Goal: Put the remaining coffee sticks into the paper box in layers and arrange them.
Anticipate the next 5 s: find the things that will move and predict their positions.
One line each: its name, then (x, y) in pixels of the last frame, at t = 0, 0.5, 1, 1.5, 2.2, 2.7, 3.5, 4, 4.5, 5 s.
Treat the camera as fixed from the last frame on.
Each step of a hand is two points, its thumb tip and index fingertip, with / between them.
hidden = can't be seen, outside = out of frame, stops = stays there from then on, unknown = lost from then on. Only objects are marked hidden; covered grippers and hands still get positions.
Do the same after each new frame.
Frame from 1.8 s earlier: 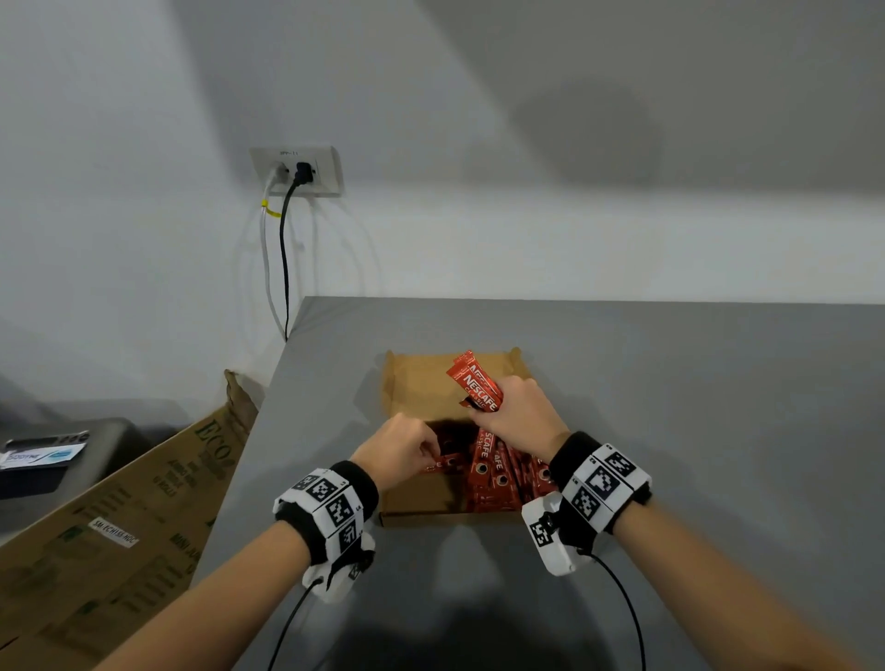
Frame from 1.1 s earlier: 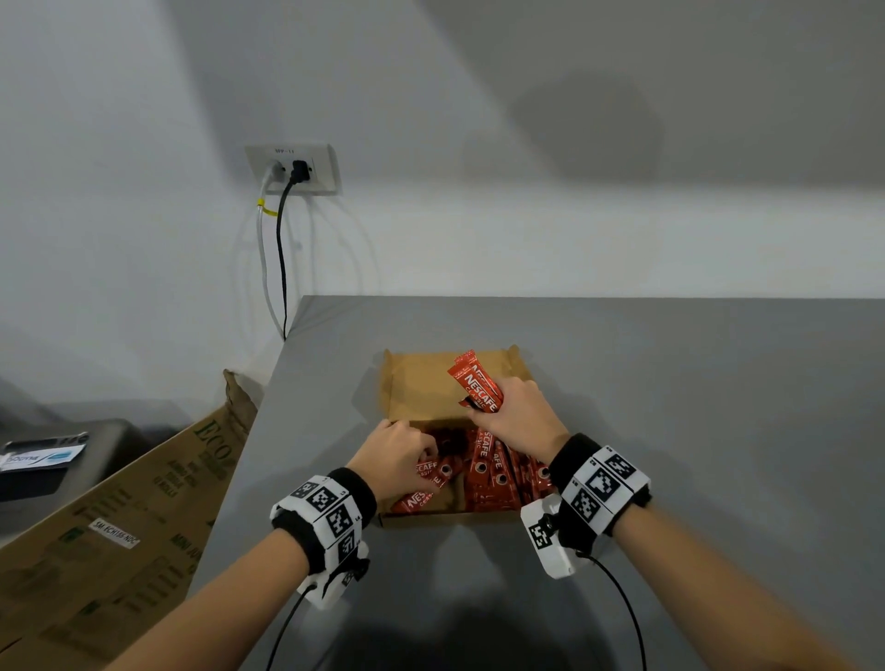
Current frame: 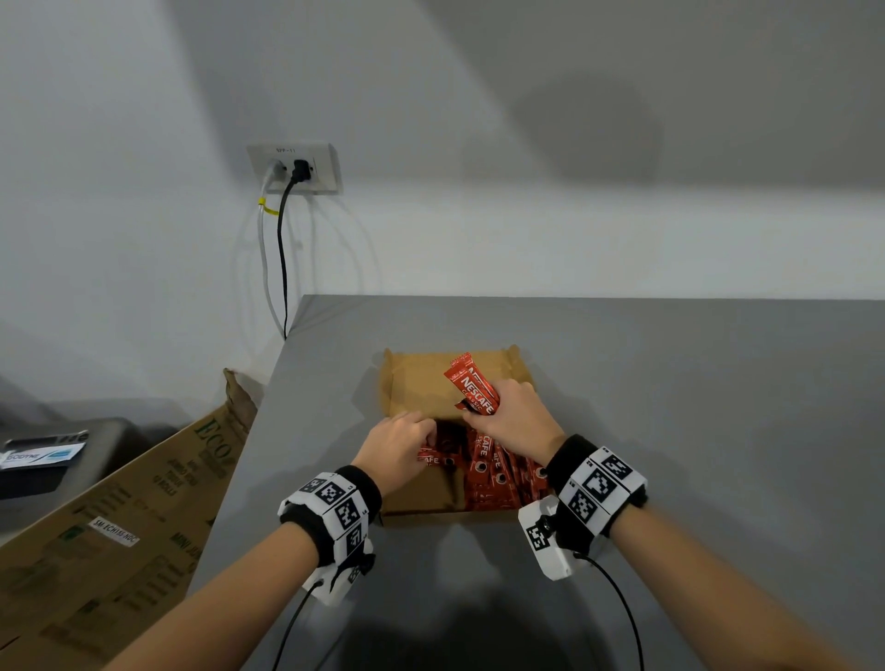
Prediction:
bunch of red Nescafe coffee sticks: (477, 387) (476, 389) (445, 393) (449, 388) (477, 379) (477, 382) (485, 377) stops
red Nescafe coffee stick: hidden hidden hidden hidden (434, 401) (431, 406) (438, 459) stops
left hand: (430, 446)/(434, 437) (443, 455)/(443, 428) (443, 407)/(442, 371) (431, 405)/(426, 372) (422, 403)/(422, 402) (425, 406)/(431, 393) (434, 450)/(440, 449) (425, 454)/(429, 446) (429, 450)/(431, 445) (444, 463)/(438, 458)
right hand: (457, 409)/(474, 414) (456, 413)/(471, 415) (442, 432)/(441, 377) (431, 424)/(439, 360) (450, 395)/(449, 386) (449, 402)/(453, 398) (457, 392)/(460, 386) (460, 395)/(463, 390) stops

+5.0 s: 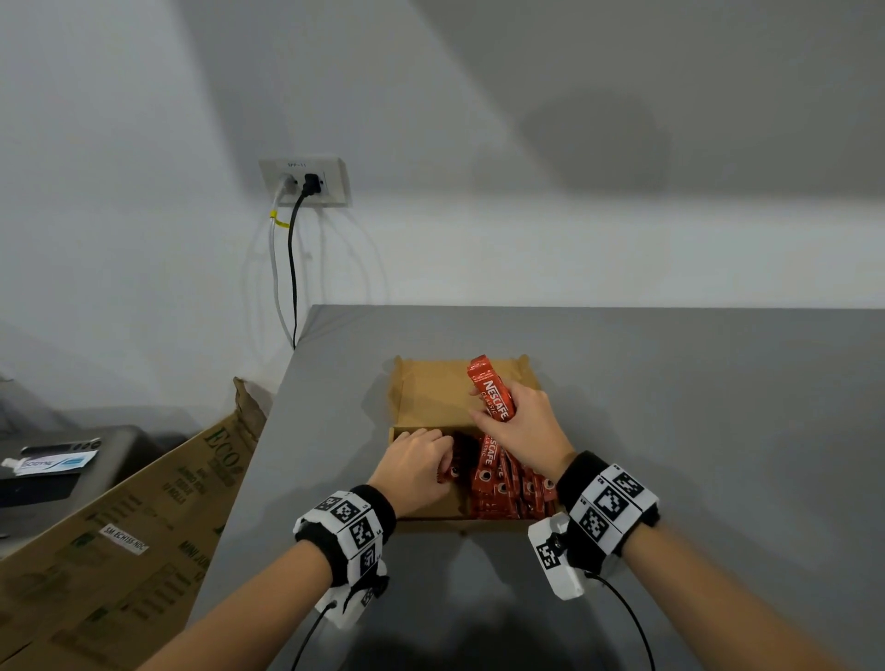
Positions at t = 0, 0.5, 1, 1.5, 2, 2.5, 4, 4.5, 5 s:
bunch of red Nescafe coffee sticks: (494, 393) (456, 399) (499, 382) (503, 382) (491, 389) (490, 389) (489, 391) (483, 398) (495, 390)
red Nescafe coffee stick: hidden hidden (413, 405) (390, 397) (429, 396) (435, 404) (432, 421) (406, 392) (424, 454)
red Nescafe coffee stick: hidden hidden hidden (454, 396) (446, 414) (442, 414) hidden (438, 425) hidden
left hand: (451, 473)/(445, 468) (459, 402)/(449, 381) (418, 398)/(419, 389) (372, 388)/(390, 384) (411, 392)/(418, 363) (442, 416)/(445, 376) (446, 417)/(442, 413) (420, 402)/(420, 399) (432, 460)/(419, 466)
right hand: (467, 410)/(473, 398) (440, 440)/(446, 395) (471, 391)/(490, 415) (474, 395)/(480, 406) (464, 406)/(469, 408) (461, 403)/(469, 402) (461, 406)/(468, 416) (454, 413)/(475, 428) (466, 406)/(470, 409)

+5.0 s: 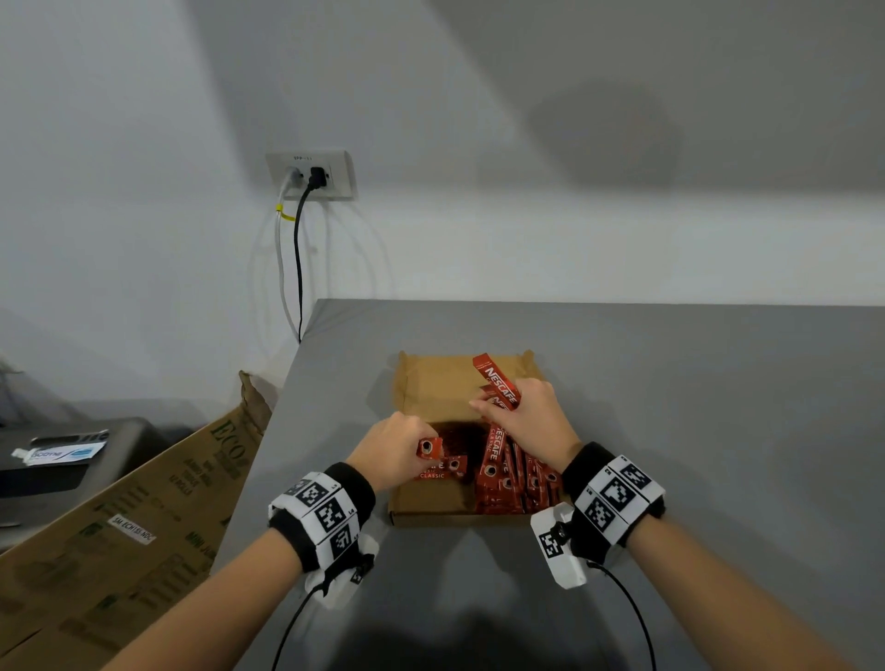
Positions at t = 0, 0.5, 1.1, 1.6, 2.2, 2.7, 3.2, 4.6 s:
bunch of red Nescafe coffee sticks: (501, 385) (507, 382) (503, 383) (474, 399) (487, 389) (490, 388) (490, 388) (503, 383)
red Nescafe coffee stick: (429, 448) (441, 456) (439, 464) (437, 467) (434, 471) hidden hidden hidden
red Nescafe coffee stick: hidden hidden hidden hidden (449, 451) (447, 462) (445, 465) (433, 468)
left hand: (437, 455)/(424, 460) (442, 453)/(441, 453) (439, 458)/(444, 435) (452, 434)/(465, 390) (440, 454)/(443, 447) (441, 461)/(441, 455) (442, 471)/(444, 452) (426, 393)/(432, 384)
right hand: (471, 401)/(476, 404) (474, 395)/(479, 401) (471, 397)/(477, 400) (450, 423)/(471, 432) (461, 409)/(481, 423) (461, 403)/(479, 415) (460, 402)/(483, 421) (474, 395)/(474, 389)

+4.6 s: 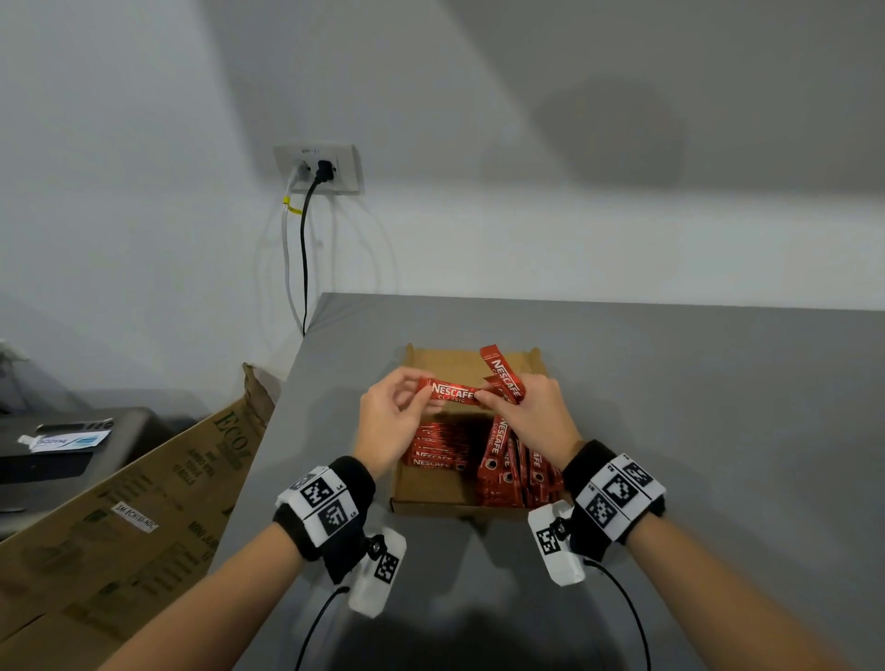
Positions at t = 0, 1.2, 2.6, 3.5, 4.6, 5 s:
bunch of red Nescafe coffee sticks: (506, 379) (498, 383) (499, 373) (447, 377) (408, 370) (366, 352)
red Nescafe coffee stick: (454, 393) (454, 459) (435, 476) (435, 476) (435, 476) hidden
red Nescafe coffee stick: hidden hidden hidden hidden (473, 376) (430, 453)
red Nescafe coffee stick: hidden hidden hidden hidden (448, 406) (390, 393)
left hand: (429, 387)/(435, 379) (451, 451)/(454, 453) (424, 417)/(416, 377) (465, 383)/(455, 384) (434, 378)/(435, 379) (371, 361)/(380, 357)
right hand: (478, 390)/(477, 385) (471, 400)/(483, 409) (472, 378)/(489, 405) (461, 391)/(467, 405) (467, 390)/(462, 385) (438, 452)/(432, 445)

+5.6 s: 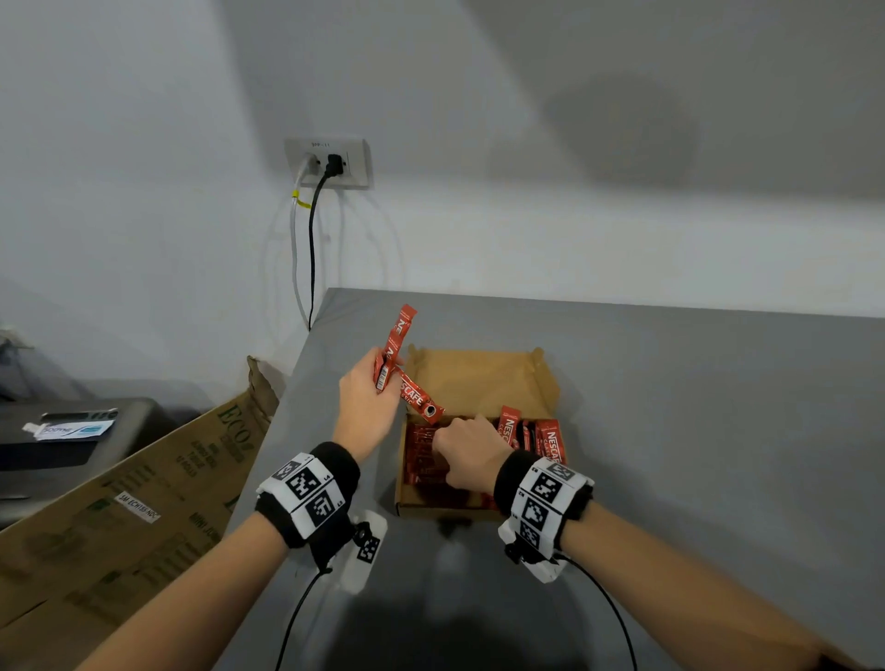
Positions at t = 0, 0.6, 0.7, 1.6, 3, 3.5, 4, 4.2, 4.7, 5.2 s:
bunch of red Nescafe coffee sticks: (391, 358) (401, 367) (399, 372) (429, 434) (436, 443) (443, 419) (394, 391) (405, 398) (424, 399) (397, 398)
red Nescafe coffee stick: (416, 396) (428, 399) (428, 406) (433, 478) (438, 478) (439, 485) (439, 485) (439, 485) (439, 485) hidden
red Nescafe coffee stick: hidden hidden hidden hidden hidden hidden (458, 411) (455, 413) (460, 383) (438, 475)
left hand: (393, 366)/(402, 366) (411, 383)/(410, 384) (411, 391)/(409, 390) (428, 467)/(424, 463) (428, 466)/(422, 460) (442, 424)/(434, 429) (426, 392)/(427, 406) (435, 410)/(435, 405) (454, 400)/(443, 402) (408, 400)/(412, 405)
right hand: (452, 460)/(444, 455) (441, 478)/(441, 448) (441, 448)/(454, 429) (450, 472)/(451, 465) (469, 471)/(464, 471) (460, 416)/(450, 390) (484, 410)/(468, 389) (474, 424)/(460, 392) (450, 402)/(451, 404) (455, 484)/(455, 480)

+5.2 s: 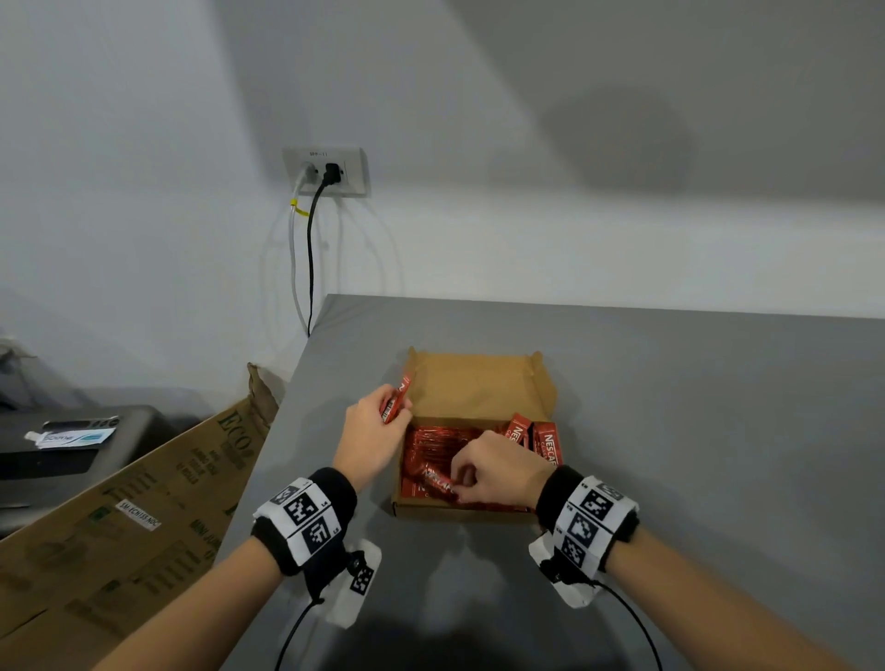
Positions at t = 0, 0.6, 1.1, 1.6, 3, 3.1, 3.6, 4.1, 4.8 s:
bunch of red Nescafe coffee sticks: (394, 403) (419, 444) (430, 455) (432, 458) (416, 418) (412, 417) (392, 416) (418, 467) (418, 468)
red Nescafe coffee stick: hidden hidden hidden hidden (467, 393) (468, 389) (441, 464) (433, 485) (443, 485)
left hand: (405, 405)/(409, 410) (424, 469)/(408, 461) (428, 472)/(421, 461) (436, 477)/(422, 465) (437, 405)/(448, 433) (450, 415)/(458, 445) (417, 421)/(412, 431) (424, 488)/(412, 479) (426, 481)/(420, 466)
right hand: (453, 488)/(453, 484) (448, 481)/(448, 472) (457, 485)/(464, 479) (455, 491)/(469, 483) (473, 393)/(492, 346) (471, 389)/(501, 337) (436, 474)/(443, 466) (446, 485)/(438, 475) (473, 478)/(460, 472)

